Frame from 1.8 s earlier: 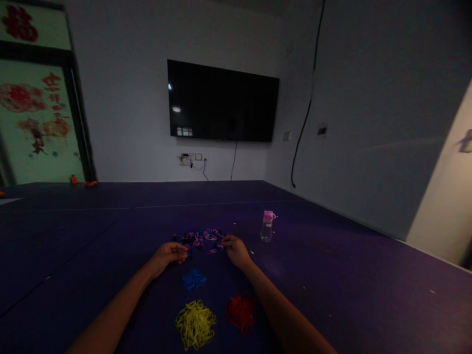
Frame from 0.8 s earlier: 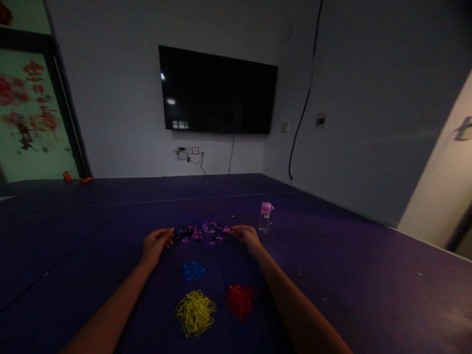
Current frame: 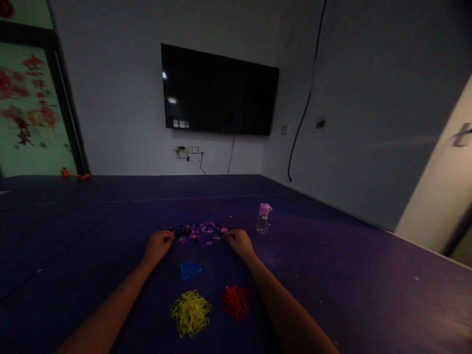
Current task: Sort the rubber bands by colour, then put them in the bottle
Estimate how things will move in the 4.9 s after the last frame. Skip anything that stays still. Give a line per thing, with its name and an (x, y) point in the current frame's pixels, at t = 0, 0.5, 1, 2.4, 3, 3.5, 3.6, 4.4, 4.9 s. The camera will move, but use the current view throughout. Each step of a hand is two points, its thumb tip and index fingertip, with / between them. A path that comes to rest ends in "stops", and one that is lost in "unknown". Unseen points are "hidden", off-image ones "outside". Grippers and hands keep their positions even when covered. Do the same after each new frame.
left hand: (173, 237)/(176, 239) (167, 234)/(171, 232) (174, 240)/(176, 241) (174, 239)/(180, 237) (170, 235)/(172, 231) (169, 233)/(171, 234) (169, 232)/(170, 234) (180, 238)/(182, 239) (180, 242)/(186, 242)

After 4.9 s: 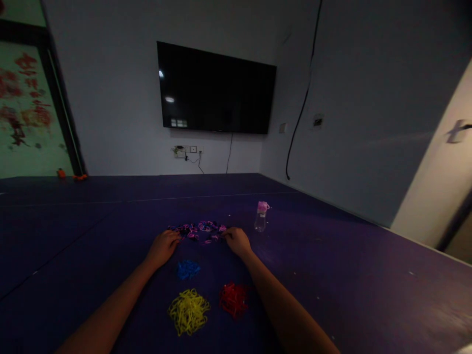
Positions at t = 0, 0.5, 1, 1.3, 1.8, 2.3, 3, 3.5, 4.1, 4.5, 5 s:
left hand: (178, 241)/(184, 242) (173, 238)/(179, 235) (167, 232)/(172, 229) (164, 231)/(165, 231) (170, 239)/(176, 237) (169, 239)/(175, 239) (170, 232)/(174, 232) (179, 240)/(181, 240) (175, 236)/(180, 235) (174, 234)/(177, 236) (166, 233)/(165, 236)

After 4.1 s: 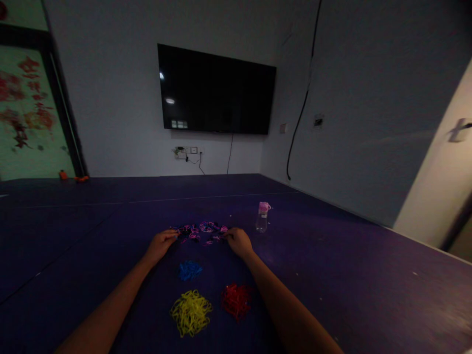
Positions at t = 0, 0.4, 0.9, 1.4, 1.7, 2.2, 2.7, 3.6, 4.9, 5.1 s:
blue rubber band: hidden hidden hidden hidden hidden hidden (177, 238) (187, 250) (185, 254) hidden
left hand: (176, 237)/(181, 236) (175, 235)/(178, 237) (167, 234)/(166, 237) (179, 241)/(181, 244) (178, 243)/(182, 244) (176, 243)/(181, 246) (175, 239)/(180, 240) (186, 247)/(188, 248) (185, 247)/(185, 256) (185, 238)/(176, 255)

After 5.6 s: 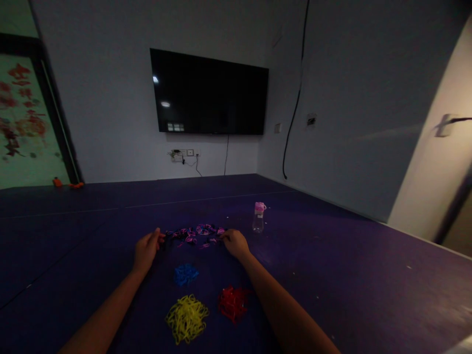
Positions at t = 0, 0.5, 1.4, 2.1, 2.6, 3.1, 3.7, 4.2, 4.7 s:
left hand: (160, 229)/(165, 237) (182, 244)/(185, 242) (179, 246)/(185, 243) (179, 246)/(185, 243) (171, 245)/(174, 250) (180, 247)/(186, 244) (181, 248)/(184, 241) stops

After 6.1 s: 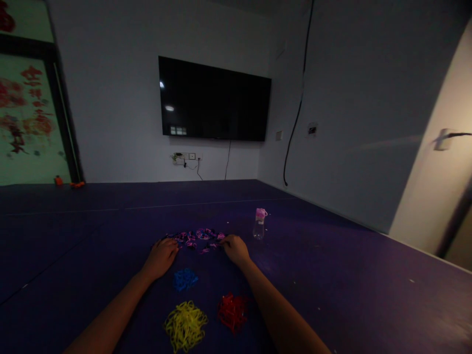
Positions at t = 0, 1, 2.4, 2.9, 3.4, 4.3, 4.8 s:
left hand: (178, 248)/(181, 249) (183, 254)/(189, 247) (182, 253)/(191, 244) (176, 241)/(178, 241) (182, 260)/(187, 262) (158, 239)/(160, 237) (155, 248)/(165, 239)

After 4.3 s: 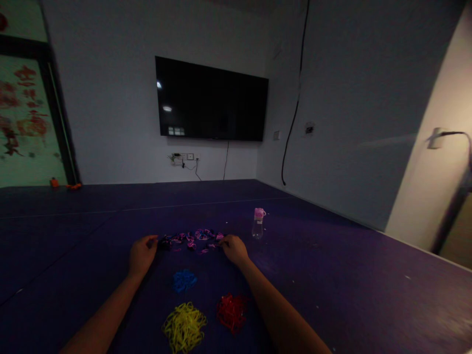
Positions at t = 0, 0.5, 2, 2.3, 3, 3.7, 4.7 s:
left hand: (156, 240)/(159, 238) (153, 249)/(164, 240) (165, 248)/(170, 246) unknown

